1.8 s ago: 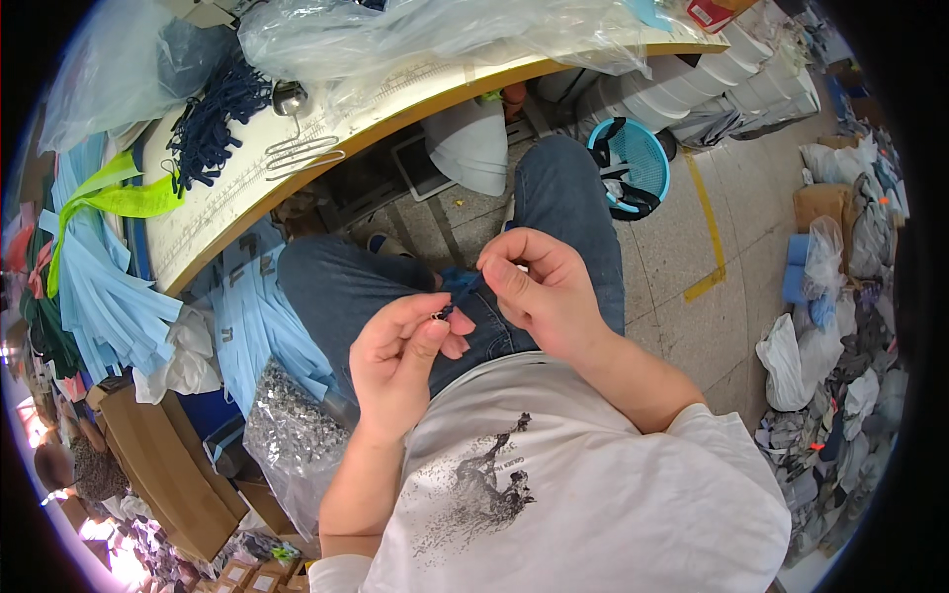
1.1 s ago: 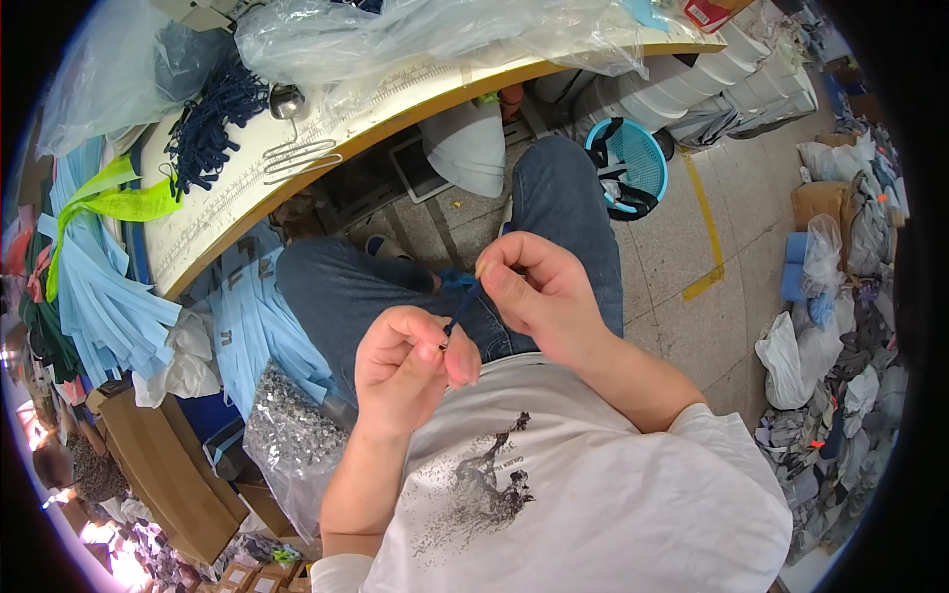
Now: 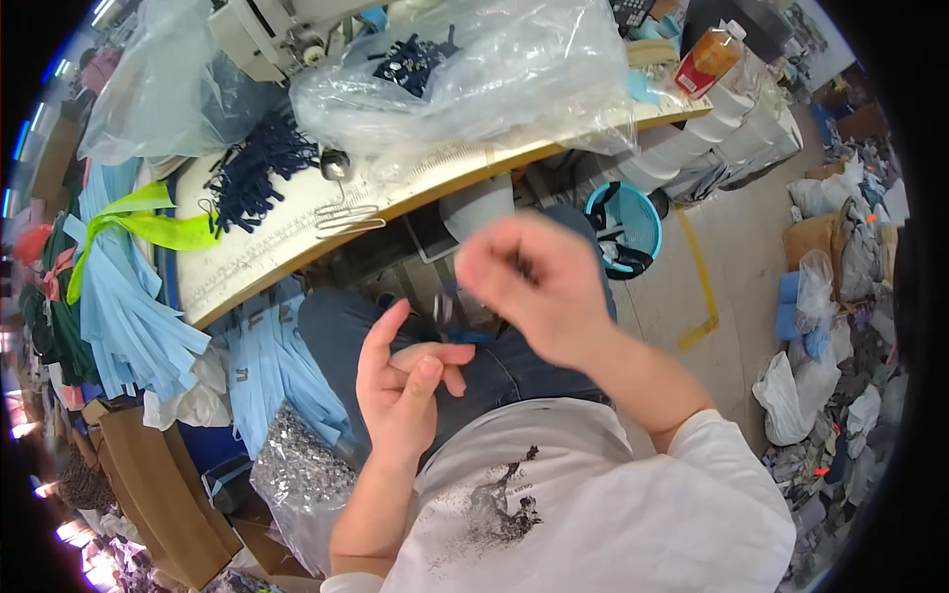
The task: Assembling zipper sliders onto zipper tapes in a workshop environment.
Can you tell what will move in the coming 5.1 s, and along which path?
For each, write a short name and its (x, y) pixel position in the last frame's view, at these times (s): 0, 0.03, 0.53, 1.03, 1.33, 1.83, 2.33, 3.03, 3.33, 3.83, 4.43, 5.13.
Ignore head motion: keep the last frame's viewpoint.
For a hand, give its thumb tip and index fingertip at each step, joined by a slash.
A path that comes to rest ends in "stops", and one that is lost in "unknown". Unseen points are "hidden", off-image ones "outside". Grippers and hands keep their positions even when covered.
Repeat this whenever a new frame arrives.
navy fabric tape loop: (448, 294) (435, 240) hidden hidden hidden hidden hidden hidden hidden hidden hidden hidden
navy fabric tape loop: hidden hidden (203, 203) (207, 205) (192, 234) (461, 364) (473, 372) (471, 361) (467, 358) (472, 355) (479, 359) (472, 355)
small silver metal slider: (442, 311) (428, 261) hidden hidden hidden hidden hidden hidden hidden hidden hidden hidden
small silver metal slider: hidden hidden hidden hidden hidden (478, 361) (475, 366) (471, 358) (466, 357) (469, 357) (473, 372) (447, 361)
handful of silver metal sliders: (523, 268) (524, 235) (514, 337) hidden hidden hidden (522, 360) (526, 358) (520, 357) (519, 348) (520, 344) (513, 344)
left hand: (431, 371)/(420, 325) (427, 362)/(414, 316) (249, 251)/(237, 235) (226, 221)/(223, 214) (191, 245)/(195, 236) (446, 377)/(448, 360) (460, 383)/(458, 373) (456, 372)/(455, 366) (456, 368)/(454, 361) (462, 369)/(461, 352) (471, 387)/(462, 376) (454, 366)/(453, 352)
right hand: (474, 269)/(472, 266) (465, 225)/(465, 223) (492, 309)/(484, 304) (503, 329)/(487, 343) (498, 337)/(480, 342) (493, 361)/(478, 353) (487, 381)/(478, 362) (481, 371)/(475, 353) (479, 369)/(469, 353) (483, 354)/(475, 353) (488, 344)/(485, 342) (489, 354)/(483, 351)

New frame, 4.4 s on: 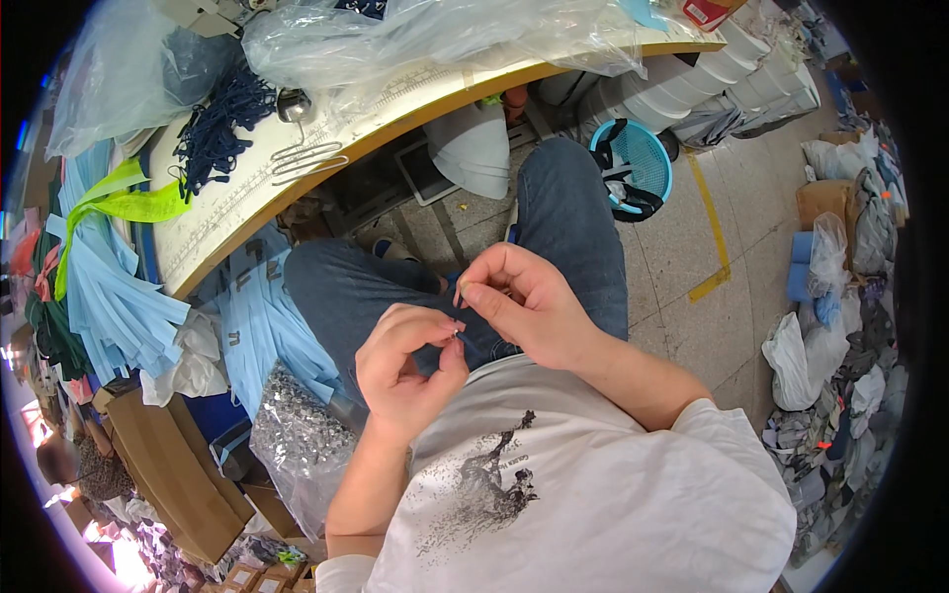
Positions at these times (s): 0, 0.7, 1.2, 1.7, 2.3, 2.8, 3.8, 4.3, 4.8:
navy fabric tape loop: hidden hidden hidden hidden hidden hidden hidden (172, 176) (179, 194)
small silver metal slider: (457, 325) (429, 313) hidden hidden hidden (446, 322) hidden hidden hidden
handful of silver metal sliders: (509, 292) (500, 292) (512, 301) (514, 300) (508, 298) hidden hidden (501, 300) (503, 315)
left hand: (456, 342)/(444, 330) (435, 318)/(434, 302) (442, 324)/(435, 310) (447, 328)/(439, 309) (445, 326)/(437, 310) (448, 331)/(442, 305) (379, 308)/(387, 268) (218, 187)/(207, 176) (189, 211)/(188, 207)
right hand: (472, 293)/(469, 290) (472, 305)/(466, 301) (467, 315)/(468, 300) (472, 318)/(465, 301) (468, 316)/(466, 304) (485, 285)/(474, 289) outside (484, 262)/(486, 286) (481, 277)/(468, 295)

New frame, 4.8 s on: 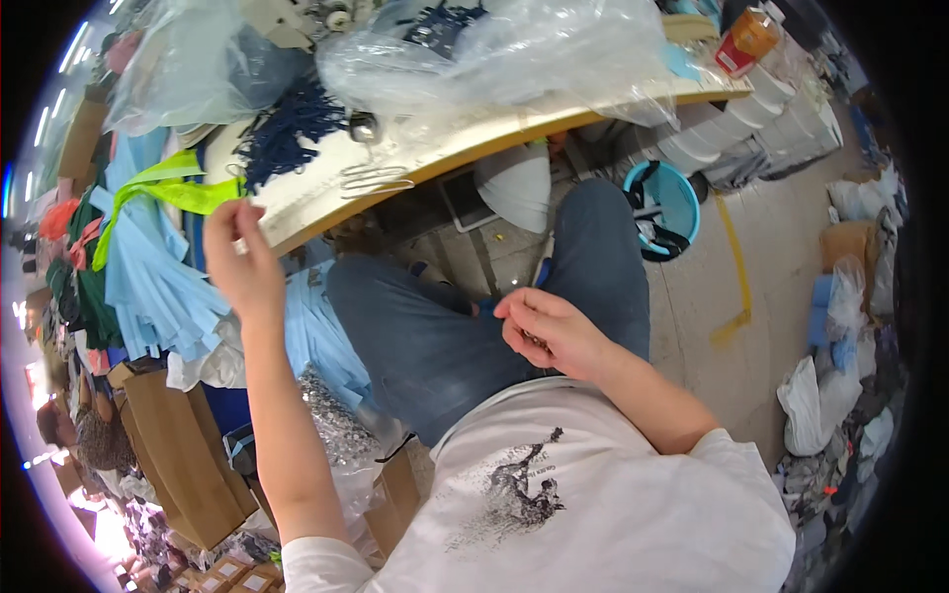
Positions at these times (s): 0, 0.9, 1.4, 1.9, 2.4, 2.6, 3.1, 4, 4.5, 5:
navy fabric tape loop: (240, 193) (434, 329) (477, 337) (494, 341) (491, 343) (491, 340) (494, 335) (500, 337) (502, 344) (498, 336)
small silver metal slider: hidden (510, 325) (516, 316) (503, 334) (498, 339) (497, 337) (496, 337) (498, 337) (492, 364) (484, 351)
handful of silver metal sliders: (535, 339) hidden hidden (539, 325) (541, 331) (542, 331) (547, 333) (541, 326) (542, 317) (548, 323)
left hand: (249, 210)/(248, 206) (444, 334)/(438, 321) (471, 347)/(467, 336) (483, 355)/(481, 347) (479, 352)/(478, 350) (481, 352)/(478, 347) (483, 354)/(483, 340) (488, 348)/(485, 332) (492, 367)/(484, 353) (489, 351)/(485, 335)
right hand: (518, 303)/(505, 319) (522, 327)/(511, 322) (524, 312)/(507, 310) (514, 340)/(499, 324) (510, 348)/(494, 330) (509, 347)/(494, 328) (509, 346)/(494, 327) (506, 338)/(500, 333) (511, 321)/(508, 315) (515, 338)/(513, 315)

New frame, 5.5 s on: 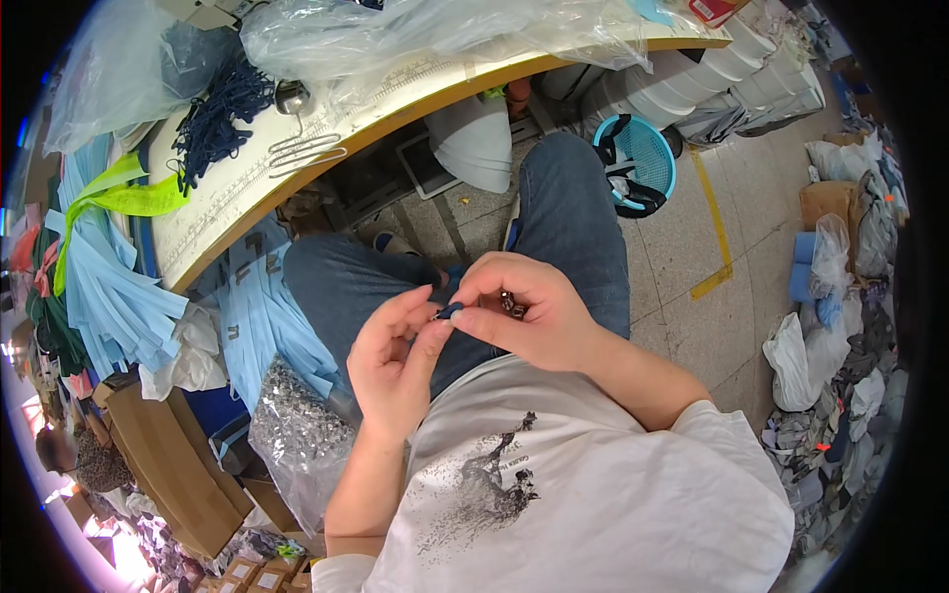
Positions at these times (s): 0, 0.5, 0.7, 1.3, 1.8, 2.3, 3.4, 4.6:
navy fabric tape loop: hidden hidden hidden hidden hidden (177, 156) (415, 310) (445, 328)
small silver metal slider: (436, 316) (443, 325) (437, 338) hidden hidden hidden hidden hidden
small silver metal slider: hidden hidden hidden hidden hidden hidden (467, 301) (455, 318)
left hand: (445, 326)/(435, 302) (444, 338)/(438, 316) (432, 349)/(430, 327) (343, 279)/(347, 263) (218, 157)/(211, 142) (184, 164)/(179, 183) (412, 322)/(421, 311) (433, 341)/(428, 331)
right hand: (468, 321)/(463, 305) (482, 273)/(477, 273) (476, 276)/(469, 279) (476, 65)/(466, 85) (495, 257)/(483, 272) (488, 280)/(473, 285) (484, 291)/(466, 291) (470, 331)/(454, 311)

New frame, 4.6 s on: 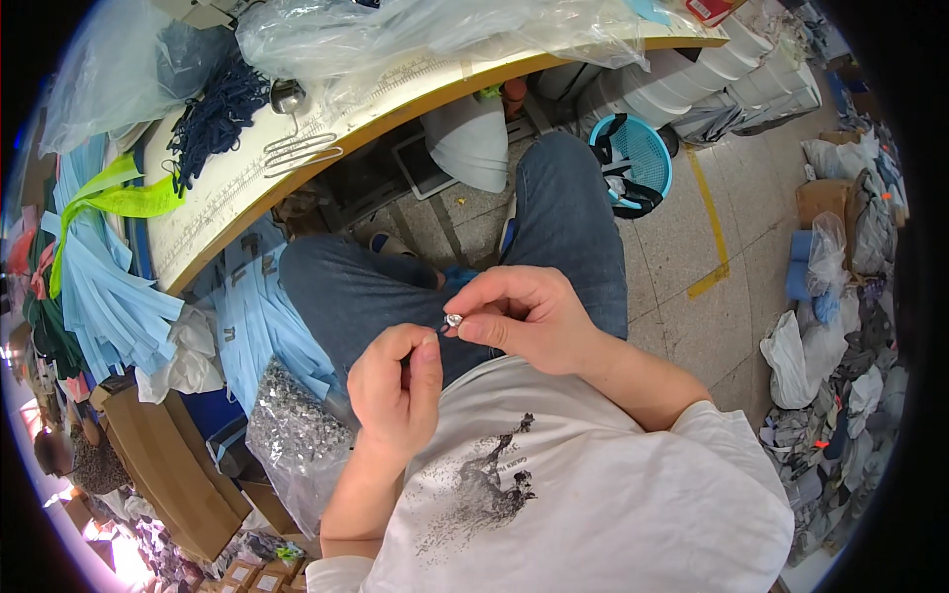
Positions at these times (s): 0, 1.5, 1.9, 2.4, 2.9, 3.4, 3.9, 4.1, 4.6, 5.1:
navy fabric tape loop: (442, 329) (448, 323) (443, 313) (449, 323) (453, 319) (464, 320) (456, 318) (454, 312) (461, 302) (452, 302)
small silver metal slider: (452, 319) (442, 334) hidden hidden hidden hidden (450, 326) (446, 323) (448, 341) (441, 328)
left hand: (430, 342)/(425, 333) (452, 343)/(432, 329) (442, 332)/(431, 306) (450, 340)/(437, 326) (444, 337)/(436, 319) (445, 341)/(447, 323) (452, 335)/(438, 304) (449, 333)/(438, 304) (444, 351)/(442, 318) (455, 338)/(437, 310)
right hand: (467, 332)/(451, 312) (465, 295)/(462, 292) (470, 319)/(460, 309) (467, 330)/(459, 314) (465, 326)/(471, 304) (469, 333)/(489, 316) (468, 304)/(469, 296) (469, 299)/(470, 292) (481, 268)/(471, 251) (481, 283)/(468, 275)

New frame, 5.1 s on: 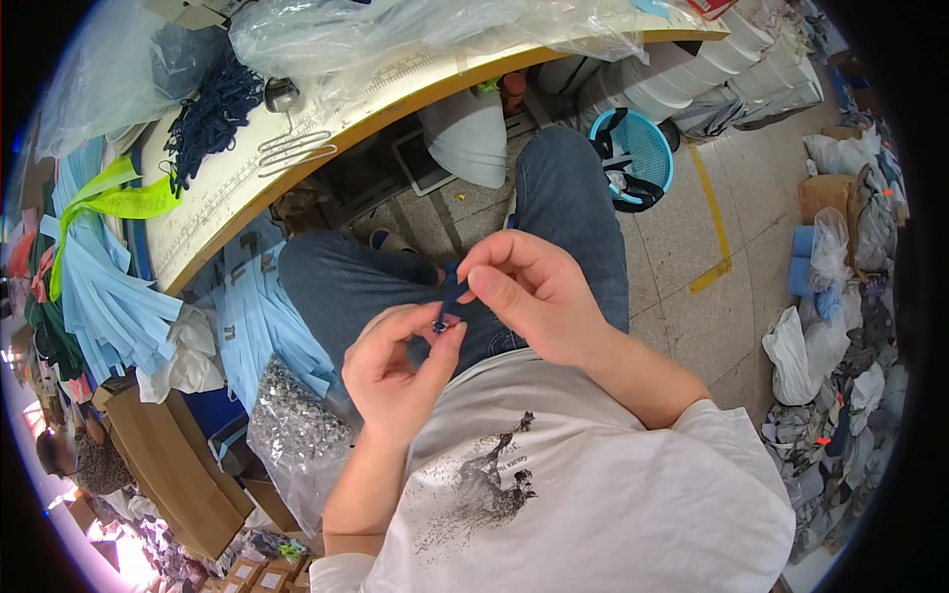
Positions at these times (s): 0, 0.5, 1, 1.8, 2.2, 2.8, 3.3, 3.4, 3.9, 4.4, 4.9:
navy fabric tape loop: (449, 299) (446, 320) (450, 305) (408, 290) hidden hidden hidden hidden hidden hidden hidden
navy fabric tape loop: hidden hidden hidden hidden hidden (175, 167) (174, 161) (179, 166) (138, 155) (153, 157) hidden
small silver metal slider: (439, 326) (421, 346) (426, 329) (390, 315) hidden hidden hidden hidden hidden hidden hidden
left hand: (453, 336)/(434, 308) (439, 347)/(421, 330) (440, 347)/(410, 308) (397, 323)/(378, 305) (320, 291)/(313, 268) (169, 178)/(168, 186) (174, 167)/(170, 162) (177, 169)/(172, 158) (149, 159)/(152, 160) (151, 150)/(153, 157) (204, 235)/(197, 204)
right hand: (478, 280)/(465, 272) (482, 293)/(478, 247) (485, 280)/(488, 222) (439, 266)/(445, 209) outside (493, 269)/(483, 275) (487, 283)/(478, 308) (488, 283)/(479, 310) (493, 277)/(486, 323) (497, 289)/(484, 317) (497, 276)/(474, 287)

